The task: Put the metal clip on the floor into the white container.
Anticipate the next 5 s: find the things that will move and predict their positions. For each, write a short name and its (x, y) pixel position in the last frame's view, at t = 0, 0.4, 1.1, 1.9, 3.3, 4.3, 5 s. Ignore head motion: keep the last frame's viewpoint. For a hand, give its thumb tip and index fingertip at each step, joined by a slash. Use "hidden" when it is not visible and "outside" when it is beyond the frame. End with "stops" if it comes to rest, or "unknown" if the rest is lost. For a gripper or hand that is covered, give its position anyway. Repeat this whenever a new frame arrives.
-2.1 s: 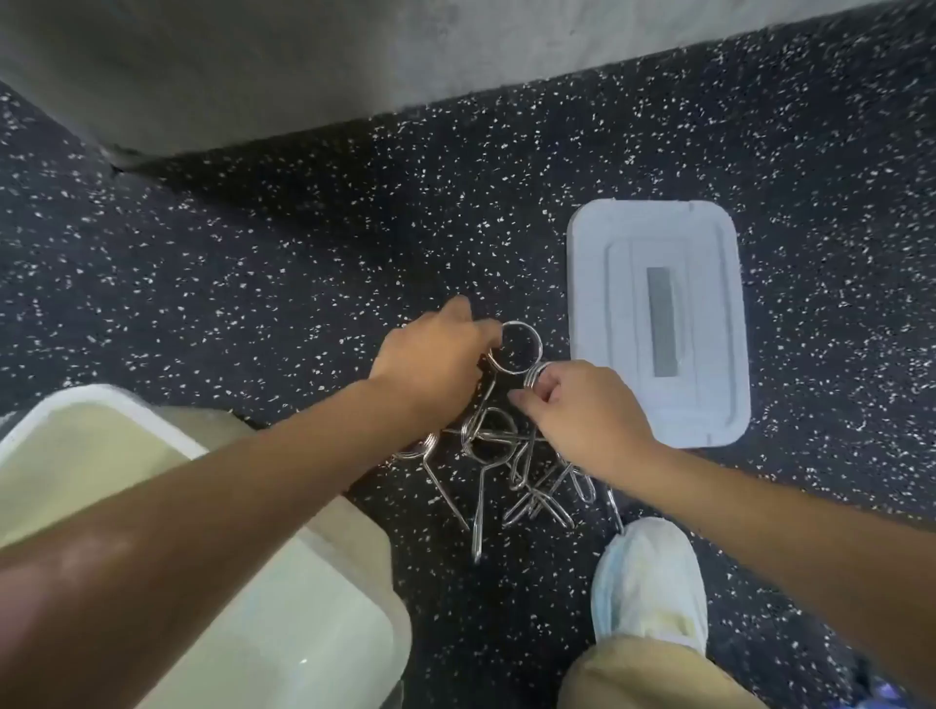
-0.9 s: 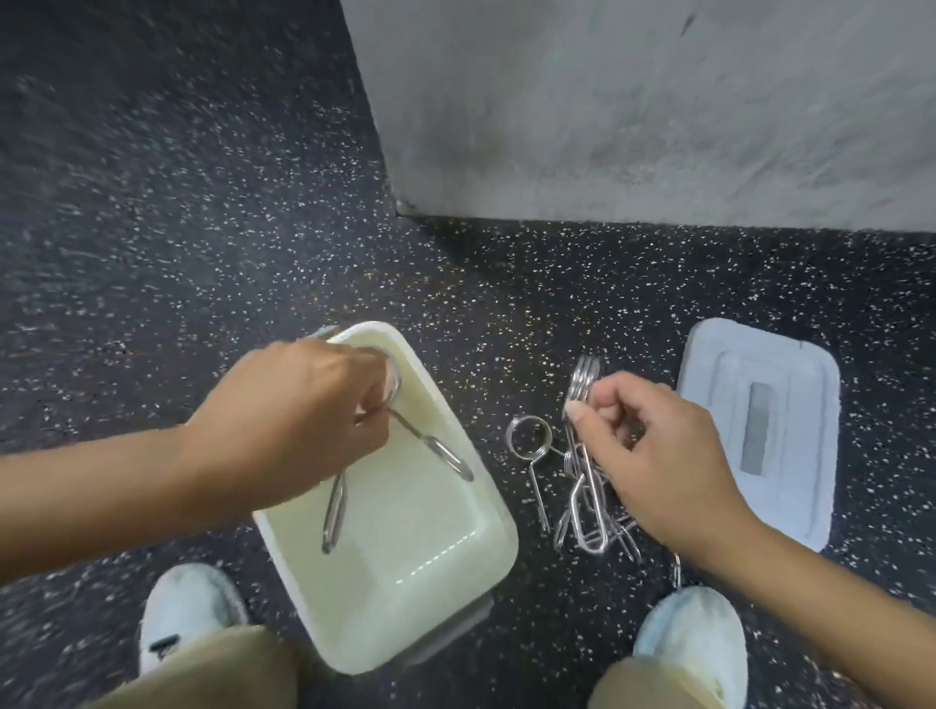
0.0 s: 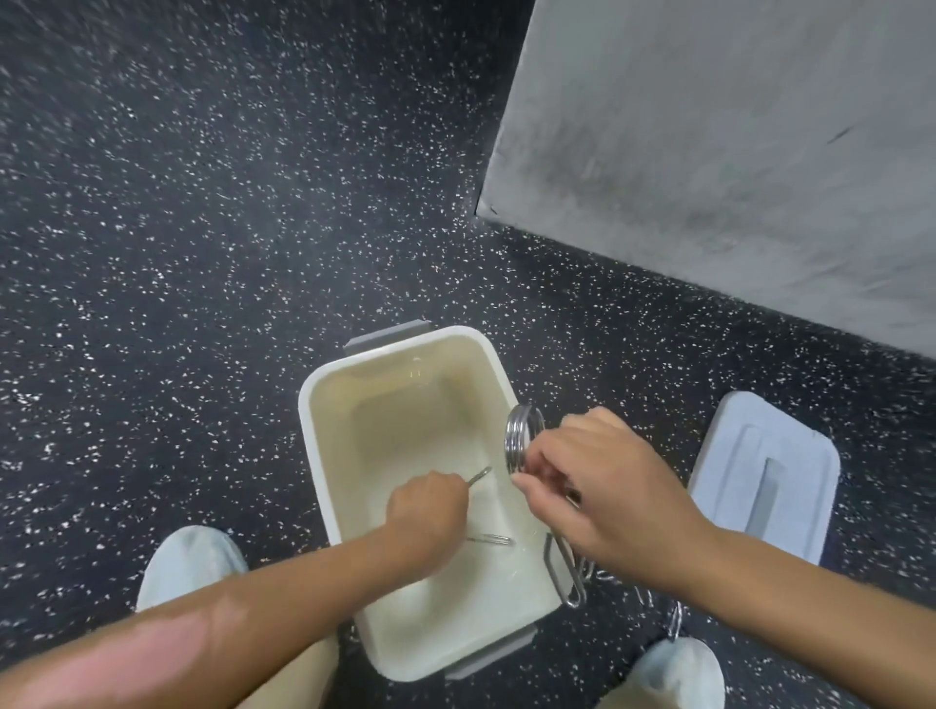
metal spring clip: (462, 517) (423, 536) stops
metal spring clip: (537, 479) (447, 503) (429, 511) stops
metal spring clip: (614, 513) (614, 513) (614, 513) (614, 513) (617, 424) (417, 458) (421, 429)
metal spring clip: hidden (683, 529) (683, 529) (722, 547) (691, 552) (693, 470) (592, 456)
left hand: (439, 512)/(444, 502) (369, 453)/(340, 489) (447, 385)/(383, 421) (653, 452)/(617, 434) (624, 349)/(608, 356) (366, 437)/(366, 457) (378, 448)/(386, 449)
right hand: (517, 472)/(545, 482) (464, 518)/(467, 535) (472, 565)/(475, 576) (673, 532)/(681, 551) (694, 517)/(711, 556) (662, 471)/(693, 500) (575, 478)/(622, 495)

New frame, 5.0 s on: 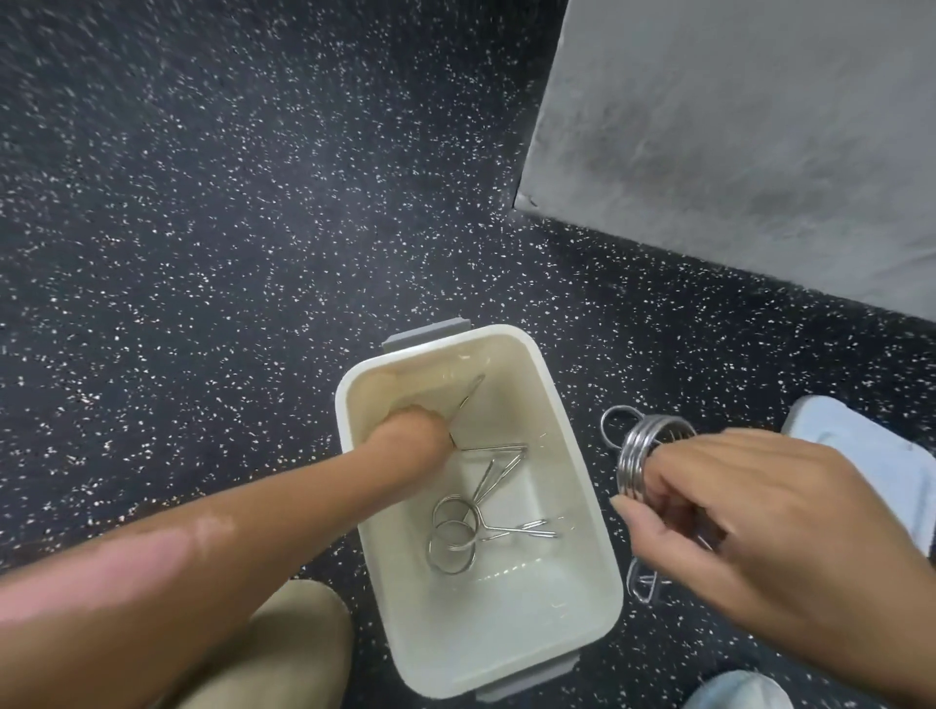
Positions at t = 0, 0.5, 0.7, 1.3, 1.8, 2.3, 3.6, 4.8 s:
metal spring clip: (456, 436) (428, 449) stops
metal spring clip: (645, 479) (491, 453) (438, 452) stops
metal spring clip: (622, 428) (622, 428) (622, 428) (622, 428) (622, 428) (622, 428) (660, 451) (445, 526)
metal spring clip: (718, 568) (718, 568) (718, 568) (718, 568) (718, 568) (718, 568) (717, 568) (711, 494)
left hand: (412, 455)/(420, 455) (406, 388)/(353, 415) (346, 367)/(285, 410) (370, 372)/(309, 412) (464, 367)/(408, 397) (621, 393)/(561, 402) (633, 432)/(627, 437) (444, 539)/(429, 512)
right hand: (624, 504)/(681, 525) (508, 476)/(511, 496) (465, 471)/(473, 497) (465, 469)/(461, 476) (542, 483)/(563, 496) (737, 455)/(734, 460) (750, 571)/(759, 613) (745, 479)/(741, 518)

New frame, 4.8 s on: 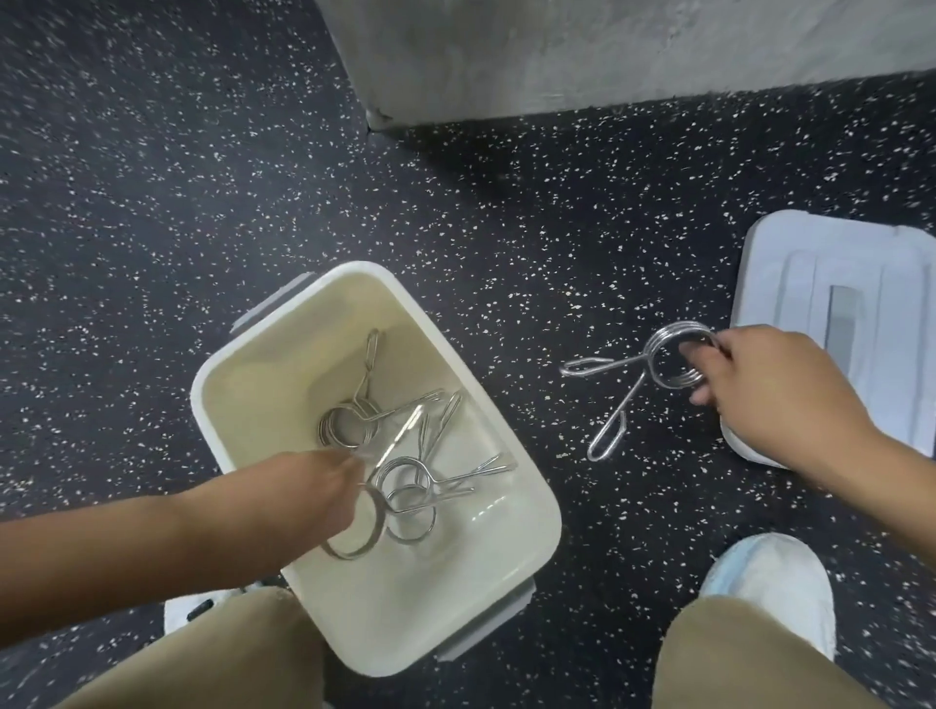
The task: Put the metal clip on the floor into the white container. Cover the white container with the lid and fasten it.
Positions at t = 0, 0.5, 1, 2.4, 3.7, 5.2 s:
metal spring clip: (369, 497) (409, 499) (411, 481) (411, 481) (411, 481) hidden
metal spring clip: (654, 367) (545, 330) (285, 415) hidden (310, 389) hidden
white lid with grey handle: (839, 336) (839, 336) (839, 336) (839, 336) (651, 317) (349, 462)
left hand: (354, 514)/(360, 487) (374, 497)/(376, 490) (214, 466)/(174, 483) (427, 388)/(386, 430) (313, 400)/(290, 438) (225, 364)/(232, 323)
right hand: (686, 338)/(694, 381) (560, 229)/(566, 284) (313, 345)/(249, 370) (602, 338)/(613, 315) (545, 364)/(615, 397) (462, 467)/(488, 377)

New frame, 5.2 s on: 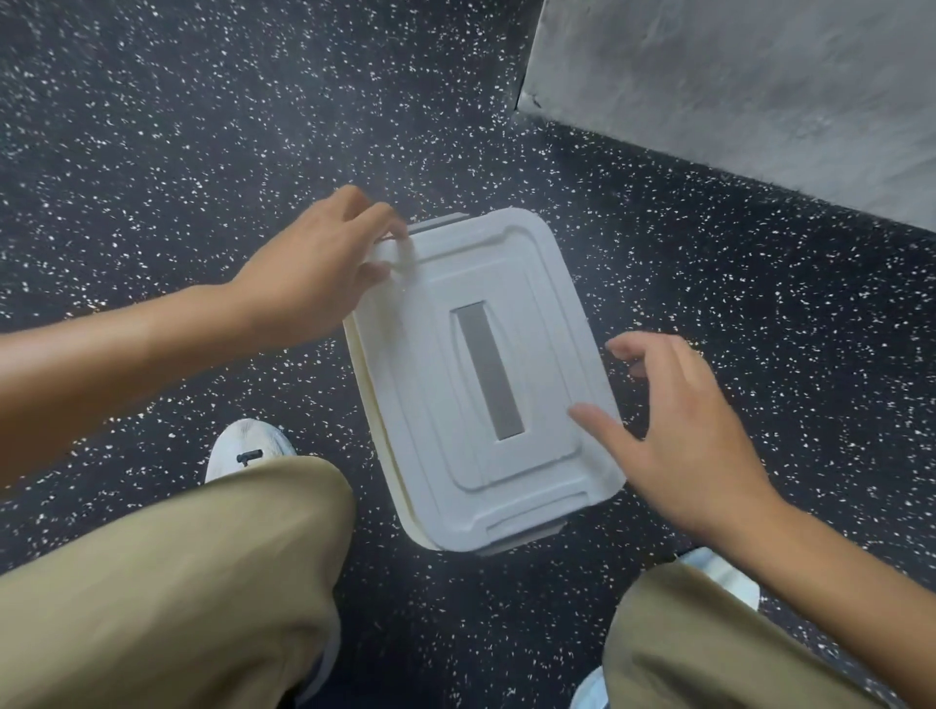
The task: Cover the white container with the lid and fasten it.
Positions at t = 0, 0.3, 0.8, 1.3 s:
left hand: (387, 264)/(403, 233) (377, 266)/(389, 227) (409, 263)/(414, 222) (415, 256)/(426, 230)
right hand: (576, 406)/(609, 348) (539, 590)/(501, 458) (547, 514)/(499, 465) (554, 513)/(517, 473)

